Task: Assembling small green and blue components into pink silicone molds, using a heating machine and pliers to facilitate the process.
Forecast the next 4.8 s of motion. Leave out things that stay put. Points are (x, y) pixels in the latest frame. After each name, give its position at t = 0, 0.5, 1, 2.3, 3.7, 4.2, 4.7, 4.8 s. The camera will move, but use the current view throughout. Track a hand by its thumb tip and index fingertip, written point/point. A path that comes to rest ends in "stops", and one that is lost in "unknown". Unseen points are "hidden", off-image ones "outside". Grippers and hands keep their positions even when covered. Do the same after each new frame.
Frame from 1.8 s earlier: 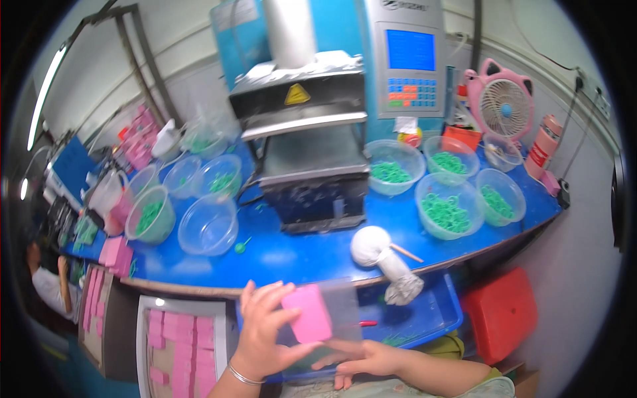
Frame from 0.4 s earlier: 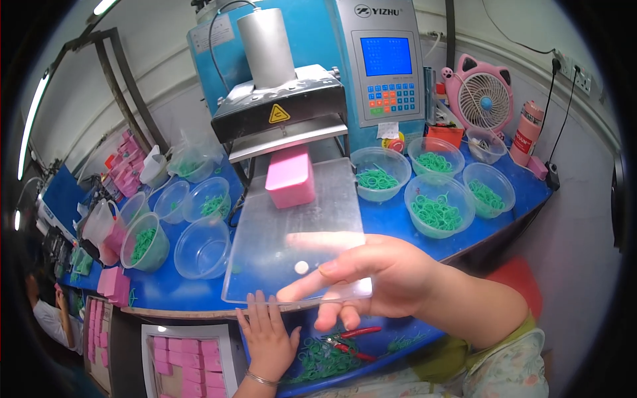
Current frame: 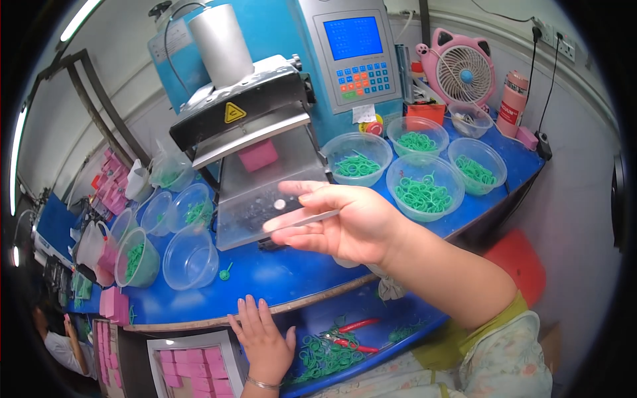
clear plastic plate: (272, 191) (269, 198) (309, 317) (293, 280) (272, 172) (271, 166) stops
pink silicone mold: (258, 154) (258, 158) (320, 320) (276, 220) hidden hidden hidden hidden
left hand: (292, 333)/(260, 301) (285, 333)/(260, 304) (318, 356)/(307, 333) (285, 314)/(258, 289) (292, 315)/(267, 291) stops
right hand: (305, 200)/(283, 191) (304, 218)/(285, 199) (364, 365)/(327, 340) (371, 339)/(316, 295) (301, 173)/(287, 193) (297, 167)/(288, 195) stops

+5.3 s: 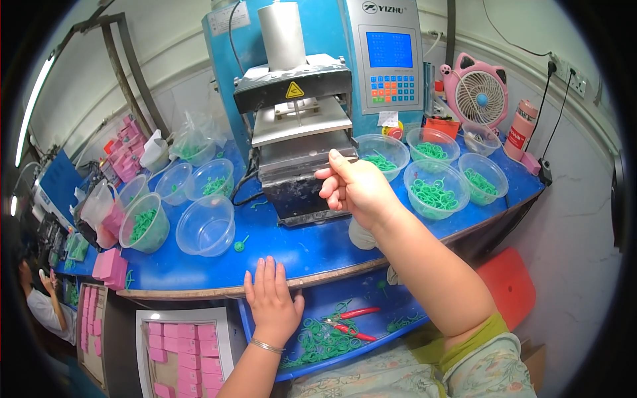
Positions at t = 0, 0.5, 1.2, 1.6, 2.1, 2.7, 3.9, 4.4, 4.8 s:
pink silicone mold: (163, 391) (163, 391) (150, 369) (283, 290) (305, 286) (299, 291) (335, 341) (338, 339) (332, 337)
green wax piece with stem: hidden hidden hidden hidden hidden (294, 294) (329, 329) stops
left hand: (295, 296)/(280, 266) (284, 312)/(268, 289) (161, 367)/(149, 365) (297, 311)/(277, 271) (320, 304)/(300, 272) (287, 297)/(283, 263) (309, 300)/(342, 313) (309, 298)/(339, 307) (300, 297)/(347, 314)
right hand: (332, 150)/(317, 176) (328, 191)/(325, 215) (345, 338)/(342, 334) (292, 321)/(284, 264) (305, 306)/(308, 269) (330, 310)/(323, 292) (347, 324)/(340, 313) (355, 326)/(354, 318) (349, 332)/(349, 323)

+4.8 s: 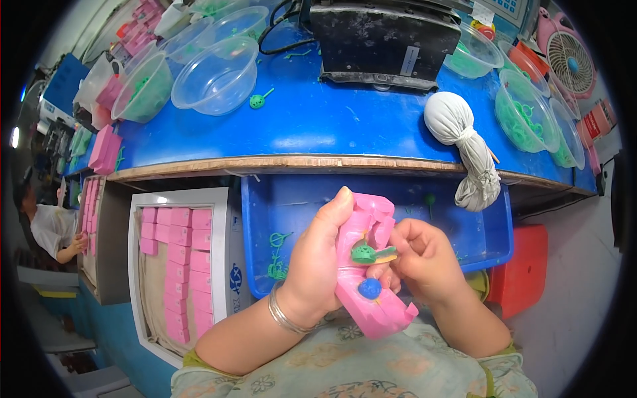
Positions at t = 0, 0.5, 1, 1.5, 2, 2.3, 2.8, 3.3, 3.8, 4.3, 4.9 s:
pink silicone mold: (370, 267) (371, 260) (357, 307) (370, 318) (368, 320) (370, 321) (371, 321) (366, 318) (365, 314) stops
green wax piece with stem: (364, 254) (377, 260) (407, 274) (399, 278) (400, 278) (396, 278) (389, 280) (380, 266) (375, 265) (373, 267) (381, 267)
left hand: (335, 188)/(398, 234) (348, 205)/(362, 209) (360, 268)/(362, 264) (380, 297)/(392, 258) (376, 305)/(388, 251) (377, 301)/(380, 275) (379, 302)/(379, 284) (367, 286)/(367, 268) (366, 281)/(376, 245) (364, 283)/(372, 245) (366, 285)/(380, 242)
right hand: (389, 259)/(391, 245) (402, 255)/(398, 244) (430, 252)/(419, 252) (416, 271)/(412, 266) (414, 267)/(410, 263) (414, 267)/(408, 264) (406, 256)/(401, 248) (396, 267)/(397, 258) (396, 280)/(402, 269) (395, 283)/(402, 272) (398, 283)/(412, 269)

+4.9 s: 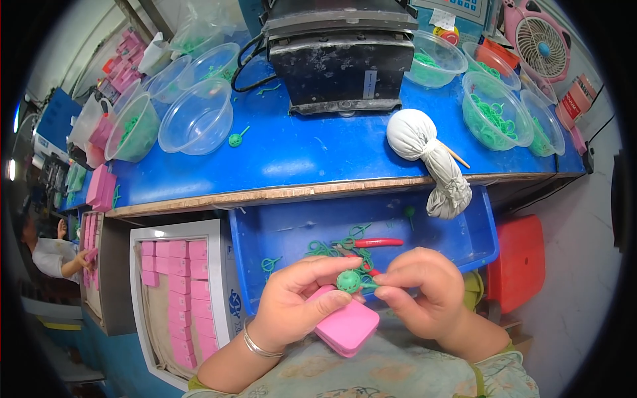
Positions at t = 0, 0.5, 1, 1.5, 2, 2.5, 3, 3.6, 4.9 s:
pink silicone mold: (345, 323) (348, 321) (346, 320) (345, 320) (341, 309) (348, 288) (341, 277) (267, 280) (328, 307)
green wax piece with stem: (349, 282) (352, 278) (351, 277) (351, 278) (338, 265) (210, 208) (143, 186) stops
left hand: (344, 299)/(354, 259) (345, 296)/(355, 257) (346, 293)/(355, 254) (345, 294)/(357, 254) (338, 285)/(334, 252) (227, 214)/(206, 205) (182, 202)/(148, 188) (213, 266)/(276, 264) (289, 250)/(345, 267)
right hand: (373, 294)/(383, 281) (369, 304)/(380, 286) (364, 313)/(376, 298) (359, 317)/(373, 305) (372, 270)/(365, 248) (363, 267)/(326, 281) (357, 259)/(320, 269) (317, 297)/(324, 279) (331, 265)/(313, 270)

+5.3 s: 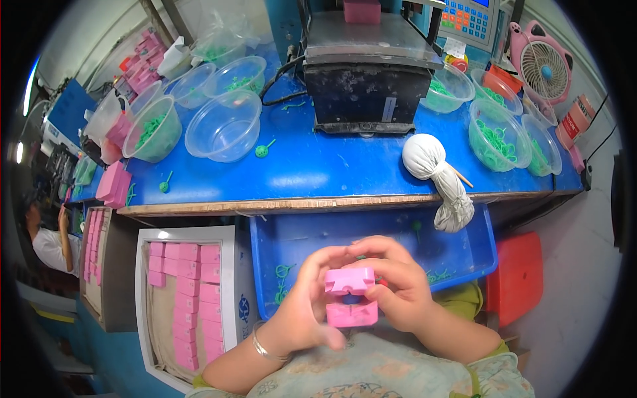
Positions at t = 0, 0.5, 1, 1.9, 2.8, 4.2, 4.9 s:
clear plastic plate: (368, 38) (368, 38) (368, 38) (368, 38) (365, 46) (360, 267) (384, 285)
pink silicone mold: (362, 12) (362, 12) (362, 12) (362, 12) (368, 18) (345, 157) (342, 155)
pink silicone mold: (350, 297) (351, 302) (357, 297) (355, 288) (288, 251) (318, 149) (385, 305)
left hand: (332, 313)/(355, 255) (358, 316)/(352, 276) (360, 307)/(352, 274) (356, 299)/(349, 270) (351, 292)/(277, 205) (342, 192)/(311, 119) (374, 340)/(394, 359)
right hand: (360, 293)/(346, 270) (369, 332)/(366, 269) (362, 308)/(371, 270) (362, 304)/(369, 268) (402, 53)/(364, 82) (408, 309)/(360, 268) (387, 331)/(367, 320)

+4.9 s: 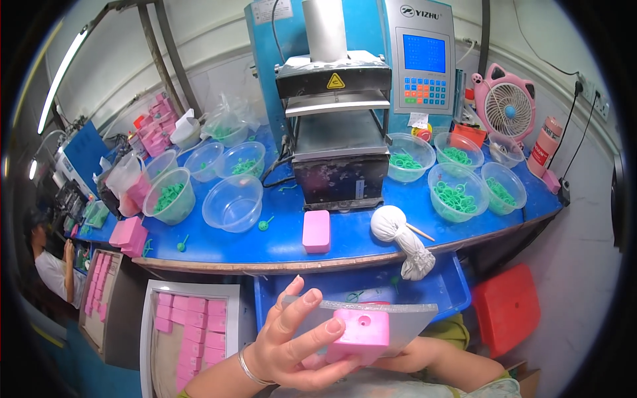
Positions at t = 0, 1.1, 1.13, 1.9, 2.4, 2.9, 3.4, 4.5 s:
clear plastic plate: (360, 323) (357, 211) (356, 207) (339, 142) stops
pink silicone mold: (317, 231) (294, 237) (291, 241) (285, 299) (292, 288) (311, 238) stops
pink silicone mold: (358, 335) (349, 166) (348, 163) (335, 119) hidden hidden hidden hidden
left hand: (348, 358)/(358, 362) (314, 257)/(298, 229) (308, 259)/(289, 232) (310, 304)/(289, 313) (325, 299)/(295, 287) (322, 256)/(303, 219) stops
right hand: (368, 361)/(349, 352) (413, 261)/(360, 242) (412, 258)/(358, 236) (385, 152)/(366, 163) (370, 148)/(355, 167) stops

